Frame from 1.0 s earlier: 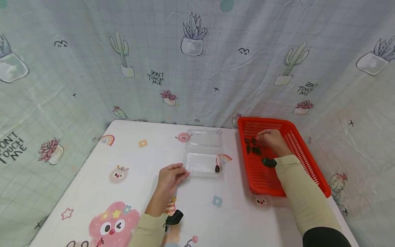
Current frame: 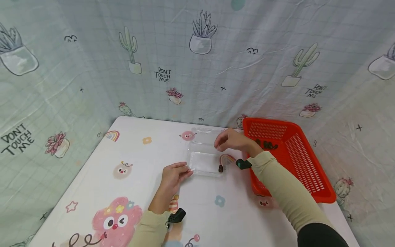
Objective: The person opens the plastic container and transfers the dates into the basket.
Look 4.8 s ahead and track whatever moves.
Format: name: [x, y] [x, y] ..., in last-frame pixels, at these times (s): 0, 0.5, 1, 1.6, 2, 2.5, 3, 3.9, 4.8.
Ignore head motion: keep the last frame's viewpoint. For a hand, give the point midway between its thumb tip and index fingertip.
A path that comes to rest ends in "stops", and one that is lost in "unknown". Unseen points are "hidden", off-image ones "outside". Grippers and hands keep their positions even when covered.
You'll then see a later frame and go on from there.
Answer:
dark brown date: [221, 168] [221, 168] hidden hidden hidden [212, 158] [222, 143] [245, 132] [261, 132]
right hand: [215, 149] [214, 164] [219, 170] [220, 172] [217, 171] [212, 160] [221, 144] [244, 132] [260, 133]

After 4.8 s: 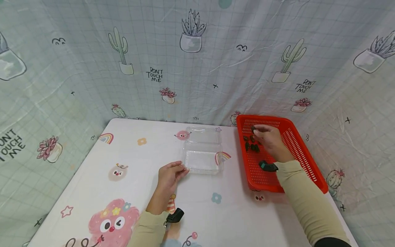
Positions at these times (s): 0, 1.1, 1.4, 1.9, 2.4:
dark brown date: [254, 128] [265, 133] [266, 133] [266, 137] [264, 140]
right hand: [252, 129] [265, 133] [265, 134] [265, 137] [264, 141]

